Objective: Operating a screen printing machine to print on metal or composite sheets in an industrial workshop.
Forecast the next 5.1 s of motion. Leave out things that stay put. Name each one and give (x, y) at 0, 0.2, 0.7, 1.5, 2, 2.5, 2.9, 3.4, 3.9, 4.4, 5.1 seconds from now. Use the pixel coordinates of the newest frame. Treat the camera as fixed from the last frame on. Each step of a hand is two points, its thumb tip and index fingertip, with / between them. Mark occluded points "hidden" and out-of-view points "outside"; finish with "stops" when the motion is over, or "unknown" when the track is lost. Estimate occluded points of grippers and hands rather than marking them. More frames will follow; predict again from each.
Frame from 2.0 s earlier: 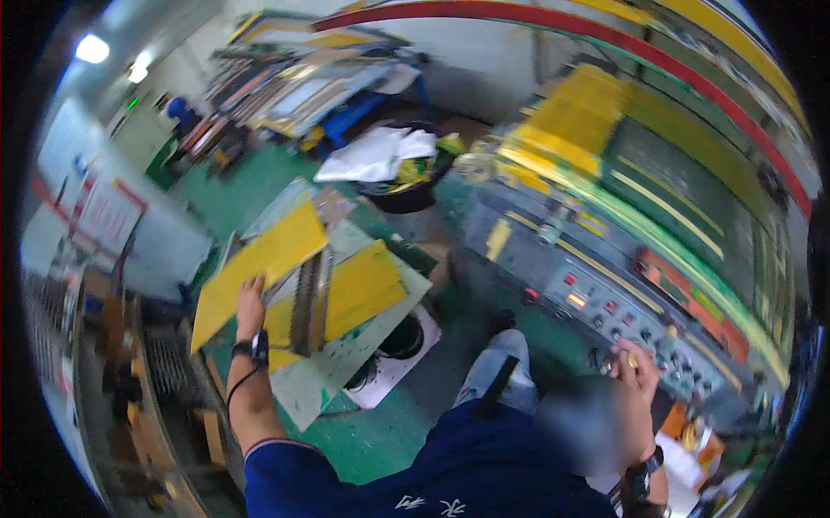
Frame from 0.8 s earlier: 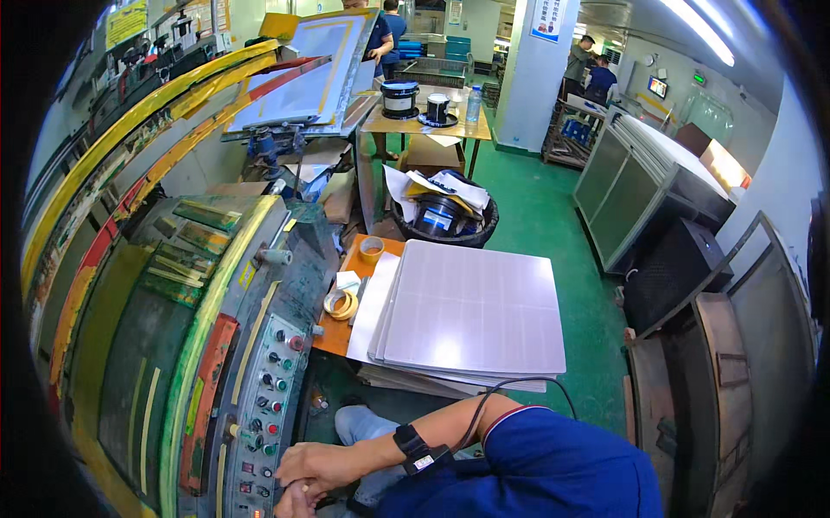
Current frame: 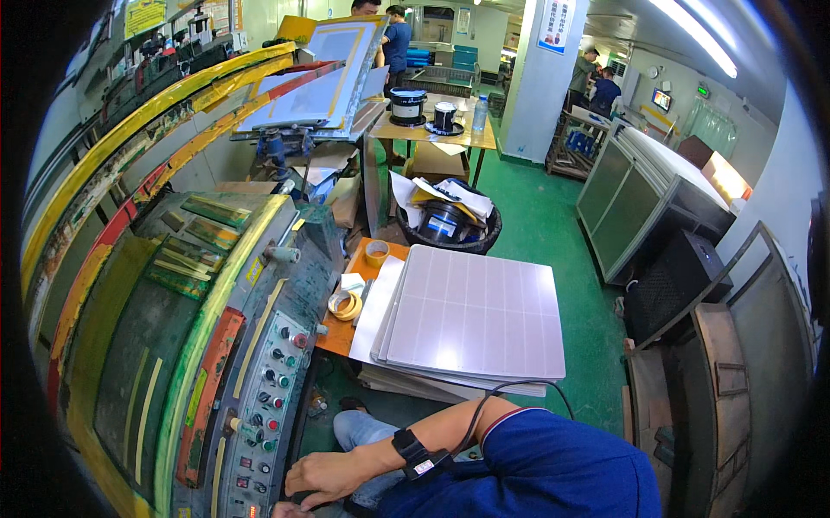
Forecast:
left hand: (296, 508)/(297, 505) (293, 505)/(291, 496) (290, 507)/(287, 496) outside outside unknown
right hand: (313, 508)/(295, 493) (312, 509)/(298, 495) (312, 512)/(302, 499) (328, 503)/(313, 498) (320, 513)/(307, 508) (311, 512)/(298, 503) (264, 413)/(255, 403) (273, 310)/(264, 298) (249, 274)/(248, 265) (233, 265)/(239, 255) (230, 259)/(225, 252)

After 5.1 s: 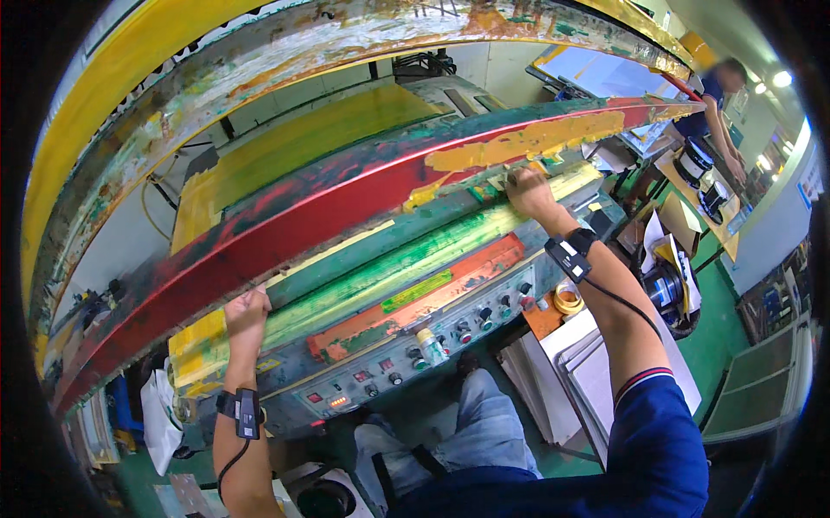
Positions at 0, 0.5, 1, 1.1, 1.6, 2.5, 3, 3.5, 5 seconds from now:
right hand: (513, 183)/(510, 172) (558, 226)/(558, 227) (506, 302)/(493, 323) (501, 299)/(486, 323) (502, 309)/(499, 326) (520, 332)/(531, 306) (520, 328)/(531, 300) (527, 160)/(526, 159) (487, 143)/(485, 134)

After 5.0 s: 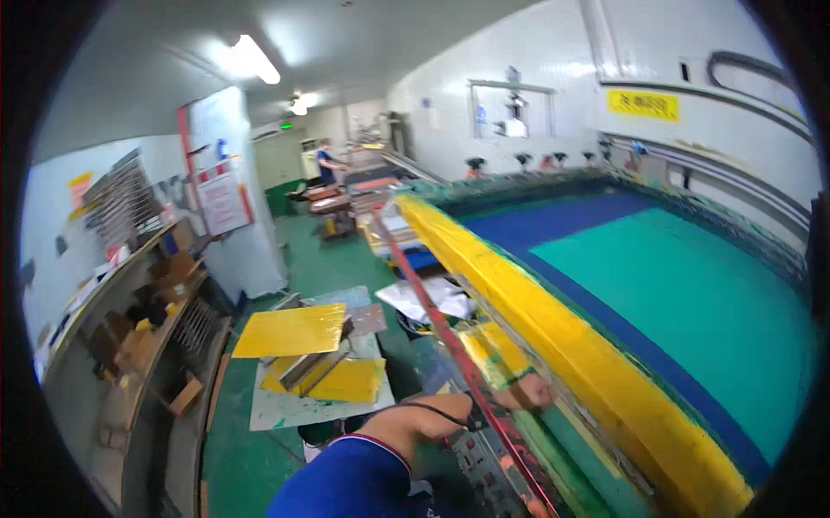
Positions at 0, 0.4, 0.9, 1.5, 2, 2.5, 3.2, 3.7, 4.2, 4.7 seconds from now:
wide yellow-green taped sheet: hidden hidden (569, 455) (407, 359) (453, 365) (352, 326) (391, 325) stops
left hand: (547, 389)/(549, 388) (539, 393)/(542, 393) (539, 398)/(555, 402) (379, 381)/(394, 375) (345, 357)/(357, 350) (312, 356)/(314, 353) (539, 354)/(540, 359) (536, 358)/(539, 358) (533, 359)/(525, 364) (537, 306)/(539, 318)
right hand: (705, 511)/(715, 504) outside outside (532, 507)/(541, 499) (542, 503)/(549, 497) (656, 507)/(663, 507) (700, 511)/(705, 509) unknown

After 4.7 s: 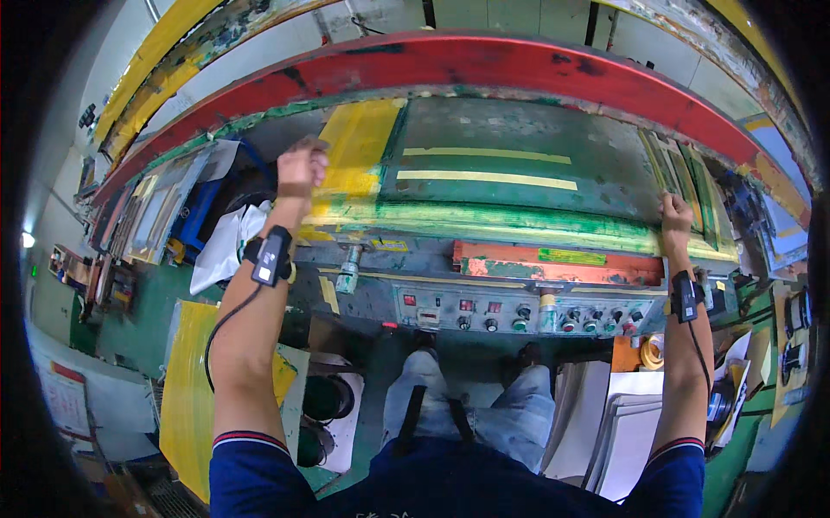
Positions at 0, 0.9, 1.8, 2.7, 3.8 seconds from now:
left hand: (314, 142)/(326, 153) (307, 168)/(314, 175) (308, 182)/(305, 178) (328, 169)/(331, 155) (343, 170)/(346, 152)
right hand: (664, 193)/(659, 202) (666, 198)/(663, 202) (657, 196)/(653, 198) (418, 85)/(423, 82) (413, 81)/(409, 76)

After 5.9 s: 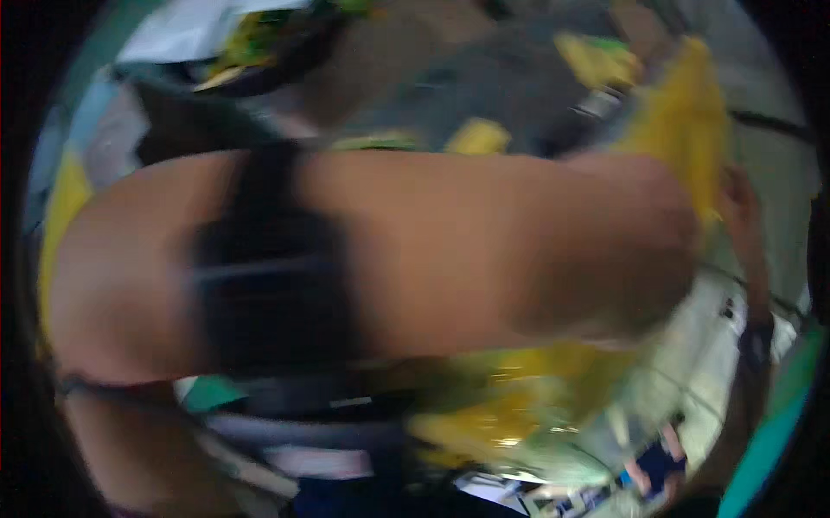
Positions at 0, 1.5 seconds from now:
left hand: (609, 280)/(638, 266) (613, 314)/(665, 267)
right hand: (723, 192)/(721, 166) (729, 222)/(731, 210)

